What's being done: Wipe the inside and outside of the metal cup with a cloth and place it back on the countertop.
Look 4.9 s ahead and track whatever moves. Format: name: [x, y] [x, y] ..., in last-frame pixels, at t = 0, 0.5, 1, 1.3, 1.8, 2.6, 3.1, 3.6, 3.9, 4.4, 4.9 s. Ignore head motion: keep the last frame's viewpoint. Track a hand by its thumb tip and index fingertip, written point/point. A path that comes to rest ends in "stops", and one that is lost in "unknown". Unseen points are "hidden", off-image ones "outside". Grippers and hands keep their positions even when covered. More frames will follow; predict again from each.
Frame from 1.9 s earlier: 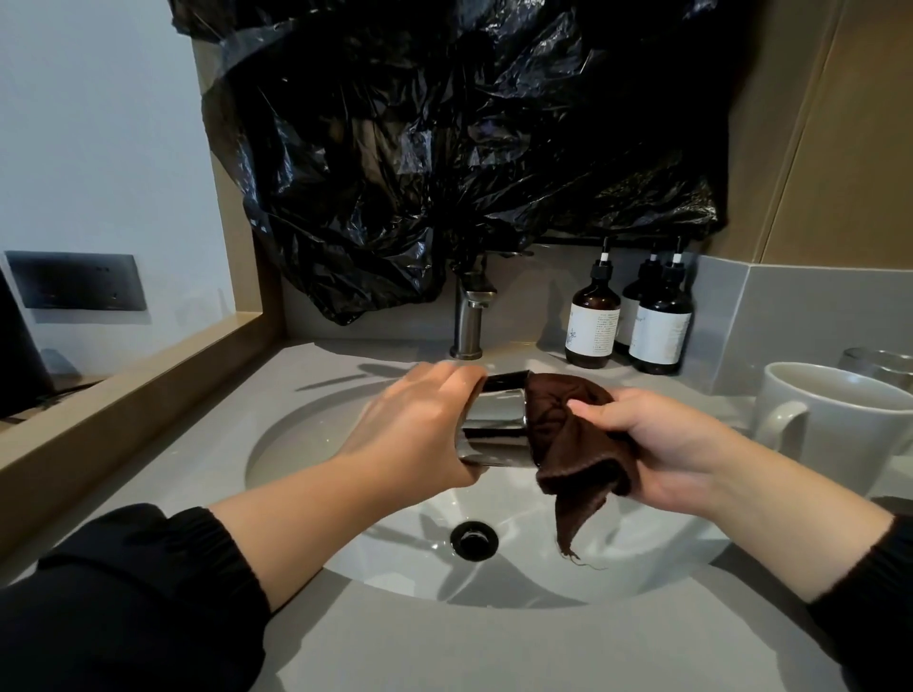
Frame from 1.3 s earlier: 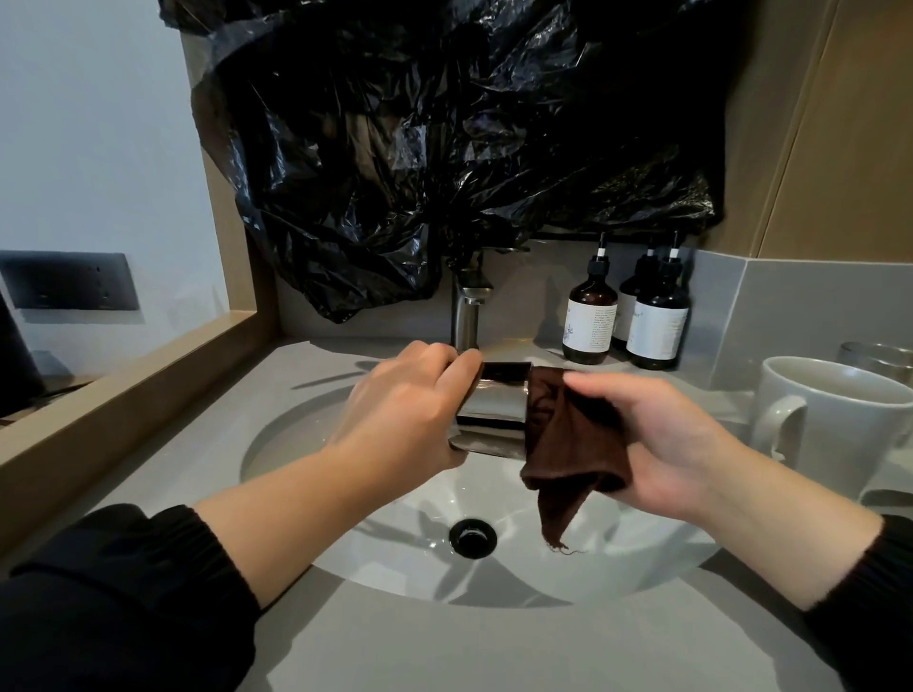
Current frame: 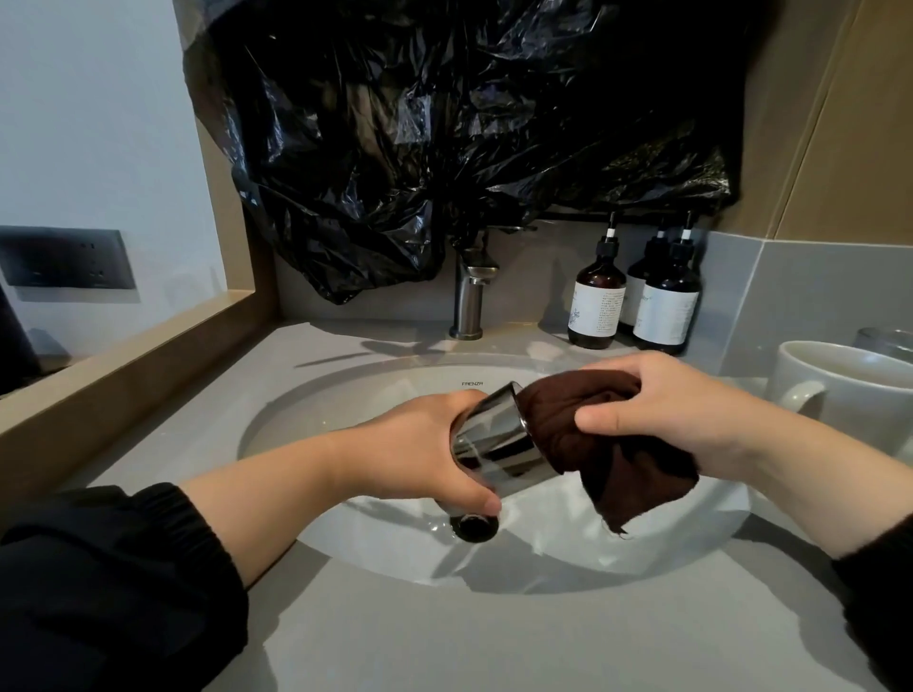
shiny metal cup: [502, 442] [515, 424] [525, 421] [494, 381] [485, 382] [497, 421] [494, 436] [489, 413] [486, 404] [488, 411] [496, 401]
brown cloth: [611, 445] [592, 462] [585, 470] [586, 415] [589, 404] [570, 381] [566, 427] [580, 436] [567, 463] [567, 448] [577, 390]
left hand: [502, 502]/[510, 426] [476, 450]/[514, 366] [468, 456]/[515, 360] [446, 427]/[478, 322] [444, 426]/[468, 327] [500, 484]/[510, 390] [496, 505]/[511, 421] [500, 478]/[510, 362] [499, 467]/[505, 358] [495, 467]/[504, 352] [503, 459]/[501, 343]
right hand: [559, 440]/[539, 400] [544, 424]/[507, 412] [535, 415]/[501, 401] [570, 375]/[540, 362] [584, 369]/[548, 354] [614, 386]/[550, 367] [567, 403]/[529, 394] [556, 396]/[549, 373] [530, 411]/[515, 378] [520, 429]/[497, 405] [573, 370]/[562, 353]

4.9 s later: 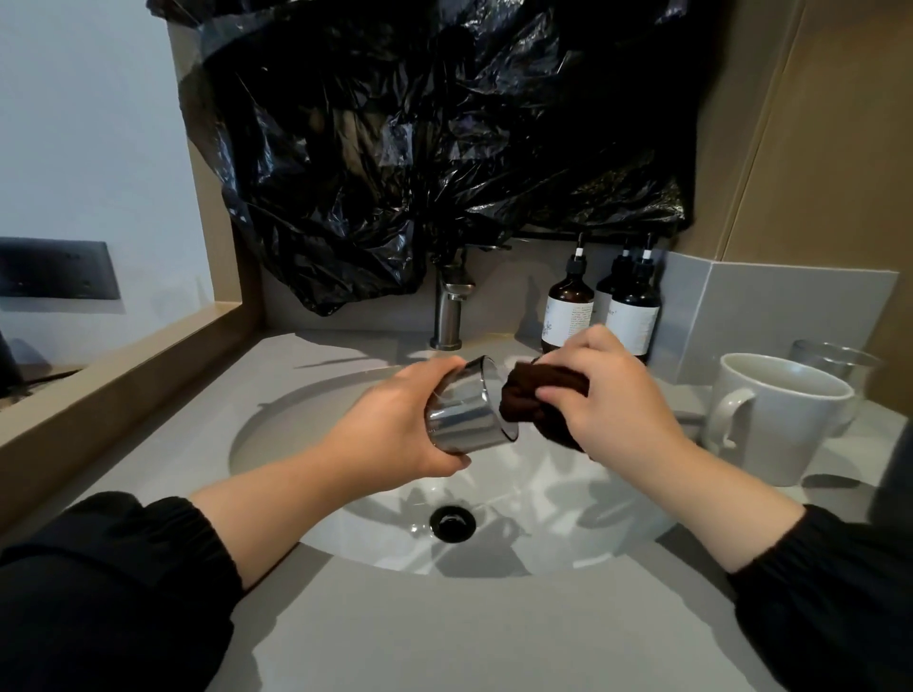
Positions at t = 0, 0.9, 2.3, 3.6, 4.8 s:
shiny metal cup: [469, 408] [776, 277] outside outside outside
brown cloth: [542, 398] outside outside stops
off-white mug: [775, 417] [775, 417] [775, 417] [751, 397] [682, 361]
left hand: [475, 461]/[475, 356] [795, 322]/[699, 277] [902, 336]/[805, 254] [758, 391]/[741, 328] [691, 342]/[646, 323]
right hand: [539, 380]/[529, 365] outside [904, 214]/outside [836, 303]/[822, 306] [720, 357]/[712, 323]

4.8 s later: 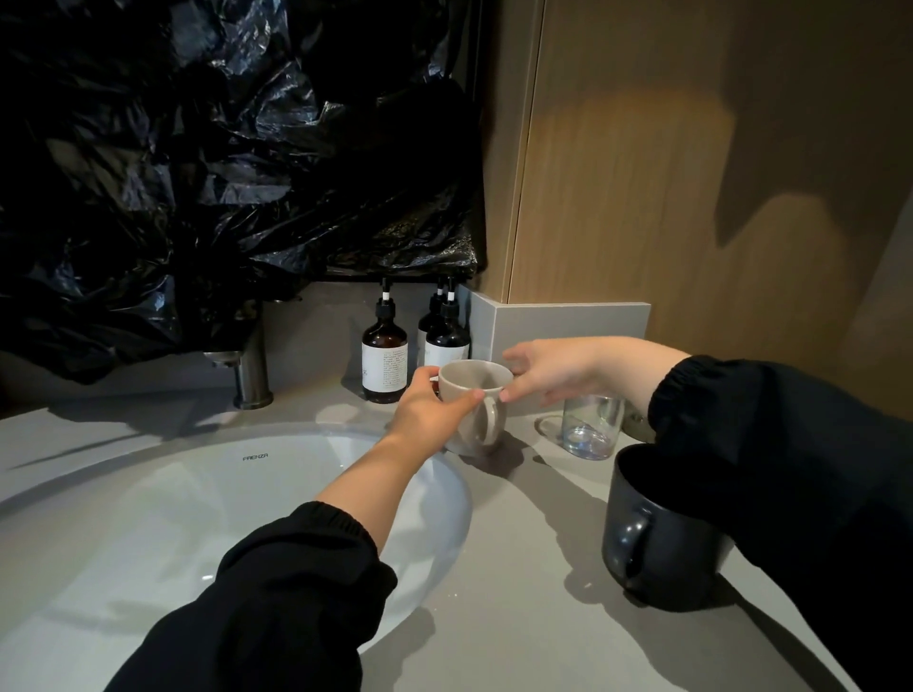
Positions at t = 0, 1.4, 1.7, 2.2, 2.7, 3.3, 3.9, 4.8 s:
dark grey mug: [668, 532] [668, 532] [668, 532] [668, 532] [560, 450] [545, 408] [534, 406] [538, 405]
clear drinking glass: [591, 425] [591, 425] [591, 425] [654, 440] [647, 445] stops
left hand: [478, 386]/[446, 366] [475, 448]/[448, 373] [473, 449]/[448, 373] [471, 450]/[448, 370] [469, 411]/[453, 362] [473, 392]/[446, 373] [454, 390]/[433, 373] [474, 397]/[430, 363]
right hand: [498, 401]/[503, 362] [578, 352]/[576, 343] [573, 391]/[583, 358] [626, 415]/[631, 384] [531, 447]/[542, 382] [531, 414]/[530, 345] [525, 412]/[523, 340] [577, 344]/[596, 322]

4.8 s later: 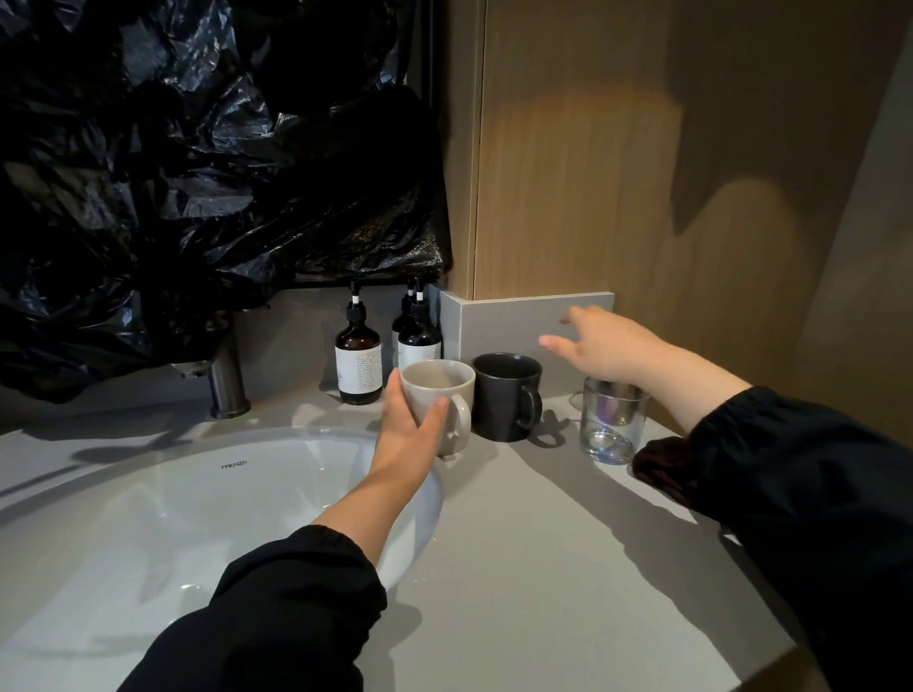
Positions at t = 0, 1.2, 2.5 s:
shiny metal cup: [631, 404] [631, 404] [602, 378]
clear drinking glass: [612, 421] [553, 393] [552, 386]
right hand: [537, 336]/[557, 313] [547, 378]/[556, 351] [585, 378]/[621, 359]

